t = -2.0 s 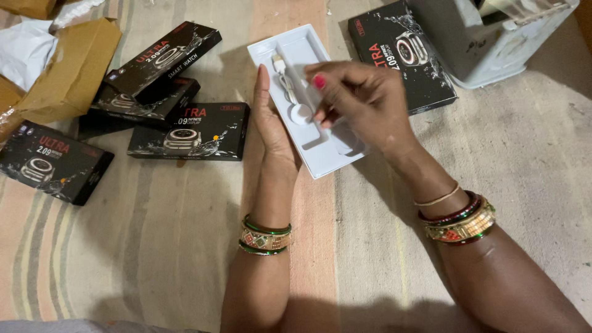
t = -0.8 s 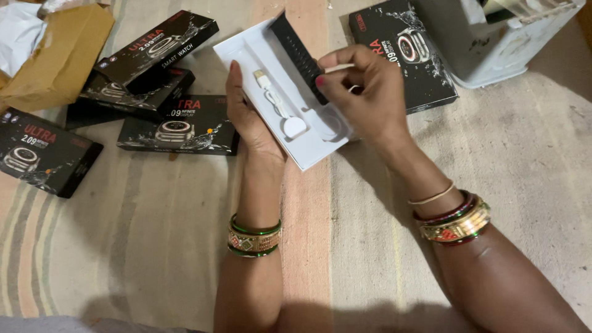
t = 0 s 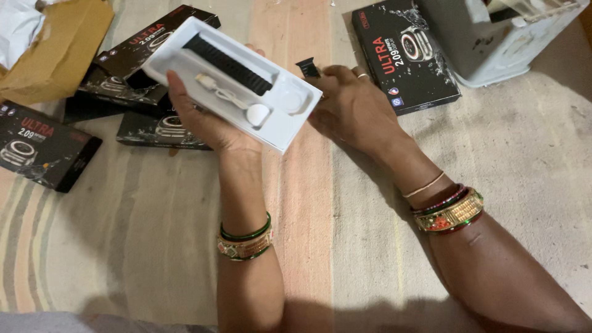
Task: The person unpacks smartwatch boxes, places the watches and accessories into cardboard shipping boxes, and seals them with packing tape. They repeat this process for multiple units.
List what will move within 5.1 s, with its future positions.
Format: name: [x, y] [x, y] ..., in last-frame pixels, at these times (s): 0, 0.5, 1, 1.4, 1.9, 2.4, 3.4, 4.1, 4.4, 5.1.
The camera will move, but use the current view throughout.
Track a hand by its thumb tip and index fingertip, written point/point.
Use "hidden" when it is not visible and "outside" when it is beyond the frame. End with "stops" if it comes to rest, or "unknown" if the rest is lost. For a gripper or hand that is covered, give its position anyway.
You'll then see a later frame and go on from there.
white plastic tray with charger: [233, 83] [266, 93] [288, 95] [254, 88] [256, 86] [265, 85] [282, 89] [269, 86] stops
black ribbed watch strap with holes: [228, 64] [266, 73] [282, 53] [252, 66] [251, 63] [262, 58] [283, 62] [273, 58] stops
black ribbed watch strap with buckle: [310, 70] [331, 32] [296, 66] [246, 63] [246, 62] [258, 56] [280, 59] [269, 56] stops
silver smartwatch body: [345, 129] [345, 129] [350, 124] [354, 120] [344, 79] [450, 45] [399, 61] [324, 101] [329, 109] [324, 109]
black smartwatch box lid: [405, 57] [405, 57] [405, 57] [405, 57] [405, 57] [405, 57] [405, 57] [405, 57] [405, 57] [403, 42]
left hand: [171, 71]/[210, 36] [210, 69]/[252, 45] [241, 58]/[277, 52] [191, 72]/[228, 43] [192, 72]/[219, 45] [198, 67]/[231, 39] [221, 64]/[257, 41] [217, 68]/[250, 45] [215, 67]/[250, 41] [212, 66]/[243, 42]
right hand: [314, 115]/[309, 84] [348, 52]/[358, 42] [310, 95]/[307, 80] [348, 135]/[342, 111] [337, 92]/[338, 67] outside/[432, 2] [425, 7]/[374, 54] [330, 89]/[330, 89] [335, 96]/[337, 89] [373, 87]/[423, 32]

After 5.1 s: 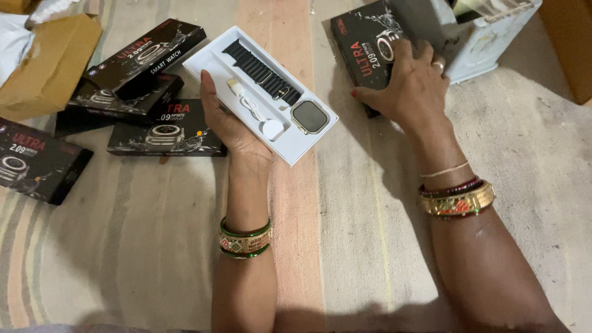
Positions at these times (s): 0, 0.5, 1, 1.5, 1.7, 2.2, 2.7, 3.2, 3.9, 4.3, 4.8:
white plastic tray with charger: [261, 95] [246, 106] [254, 113] hidden hidden hidden hidden hidden hidden hidden hidden
black smartwatch box lid: [377, 54] [276, 90] [272, 89] [289, 89] [302, 93] [320, 26] outside outside outside outside outside
brown cardboard shipping box with flaps: hidden hidden hidden hidden hidden outside outside outside outside outside [379, 49]
flat cardboard box with check mark: hidden hidden hidden hidden outside outside outside outside outside [279, 16] outside
left hand: [203, 79]/[232, 57] [208, 75]/[247, 51] [214, 79]/[251, 54] [265, 66]/[280, 66] [275, 72]/[290, 81] [286, 52]/[262, 45] outside outside [353, 59]/[338, 52] [370, 79]/[356, 12] [362, 132]/[365, 117]
right hand: [356, 95]/[398, 44] [293, 137]/[305, 84] [289, 162]/[291, 79] [291, 126]/[311, 61] [306, 99]/[311, 95] [332, 43]/[327, 47] [326, 47]/[325, 59] [331, 37]/[331, 31] outside outside outside

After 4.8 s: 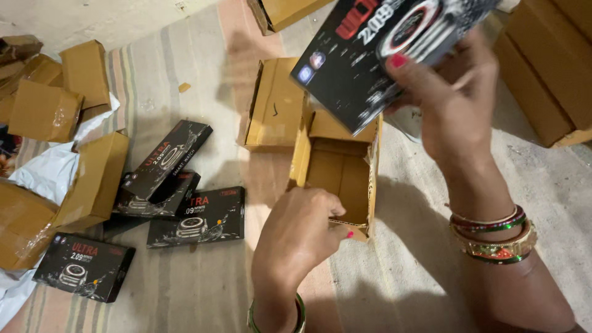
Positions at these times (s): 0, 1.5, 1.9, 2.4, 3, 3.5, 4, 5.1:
black smartwatch box lid: [388, 44] [324, 163] [327, 161] [327, 157] [344, 163] [352, 164] [349, 169] [332, 166]
brown cardboard shipping box with flaps: [337, 171] [334, 185] [343, 185] [337, 173] [344, 171] [335, 178] [335, 184] [324, 183]
left hand: [341, 227]/[342, 212] [351, 162]/[302, 122] [359, 164]/[307, 119] [358, 158]/[304, 111] [359, 171]/[332, 132] [342, 162]/[358, 141] [358, 192]/[363, 146] [344, 196]/[358, 152]
right hand: [400, 70]/[412, 38] [372, 132]/[373, 109] [389, 162]/[379, 162] [387, 132]/[364, 91] [381, 133]/[364, 90] [359, 116]/[367, 81] [378, 132]/[364, 107] [370, 126]/[373, 120]

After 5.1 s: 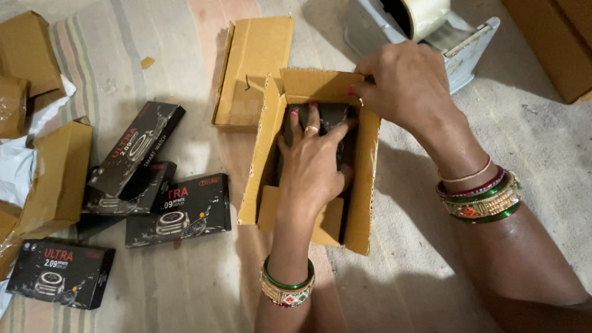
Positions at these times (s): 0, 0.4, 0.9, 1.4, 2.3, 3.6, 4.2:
black smartwatch box lid: [320, 139] [313, 145] [305, 166] [309, 162] [314, 155] hidden hidden
brown cardboard shipping box with flaps: [313, 159] [308, 168] [303, 171] [303, 170] [327, 175] [334, 155] [323, 157]
left hand: [335, 171]/[348, 120] [327, 176]/[340, 121] [281, 185]/[238, 125] [304, 165]/[290, 137] [256, 128]/[247, 127] [286, 120]/[257, 112] [292, 137]/[244, 122]
right hand: [359, 88]/[363, 81] [329, 114]/[346, 96] [340, 123]/[340, 89] [322, 143]/[339, 80] [330, 182]/[316, 107] [373, 203]/[375, 85] [364, 202]/[368, 86]

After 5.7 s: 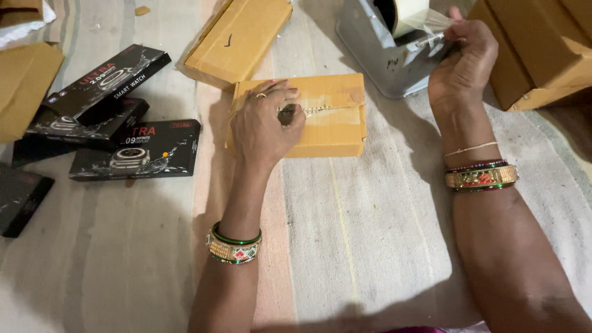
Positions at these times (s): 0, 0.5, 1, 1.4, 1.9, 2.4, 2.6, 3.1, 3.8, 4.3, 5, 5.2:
brown cardboard shipping box with flaps: [301, 115] [301, 114] [302, 113] [298, 122] [297, 117] [305, 114] [305, 111] [298, 116] [288, 103] [287, 130] [293, 130] [296, 128]
strip of clear packing tape: [437, 22] [424, 41] [411, 44] [291, 110] [298, 110] [294, 109] [293, 109] [290, 108] [290, 112] hidden hidden hidden
left hand: [297, 108]/[293, 93] [295, 107]/[290, 93] [285, 107]/[282, 92] [273, 111]/[275, 88] [272, 107]/[273, 86] [264, 103]/[251, 75] [262, 99]/[237, 76] [263, 102]/[238, 99] [245, 112]/[223, 73] [252, 155]/[255, 112] [272, 114]/[251, 91] [270, 115]/[247, 88]
right hand: [459, 24]/[459, 25] [438, 45]/[437, 50] [426, 53]/[431, 50] [308, 106]/[307, 101] [320, 94]/[349, 20] [260, 149]/[270, 95] [258, 166]/[272, 99] [295, 111]/[332, 60] [336, 96]/[344, 62] [335, 140]/[327, 104] [313, 103]/[340, 64] [320, 103]/[346, 64]

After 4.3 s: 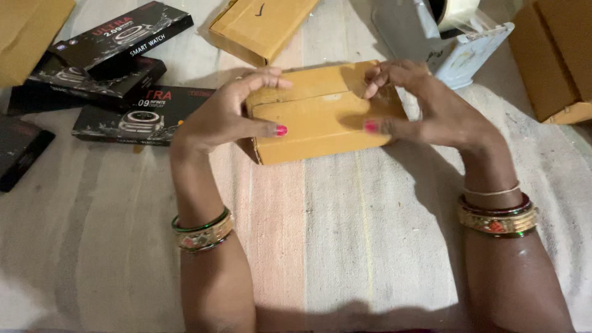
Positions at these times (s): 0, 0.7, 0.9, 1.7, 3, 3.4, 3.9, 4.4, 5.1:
brown cardboard shipping box with flaps: [321, 111] [322, 114] [325, 112] [328, 113] [318, 134] [317, 139] hidden hidden hidden
left hand: [283, 132]/[289, 87] [303, 94]/[283, 66] [300, 94]/[279, 62] [276, 84]/[254, 88] [284, 95]/[263, 85] [268, 74]/[265, 74] [263, 80]/[260, 74] [259, 82]/[256, 75] [22, 60]/[35, 63]
right hand: [370, 129]/[367, 90] [350, 87]/[382, 52] [356, 89]/[386, 53] [371, 92]/[386, 61] [349, 114]/[371, 102] [374, 121]/[379, 90] [476, 171]/[502, 116] [409, 166]/[419, 115] [174, 162]/[154, 98]

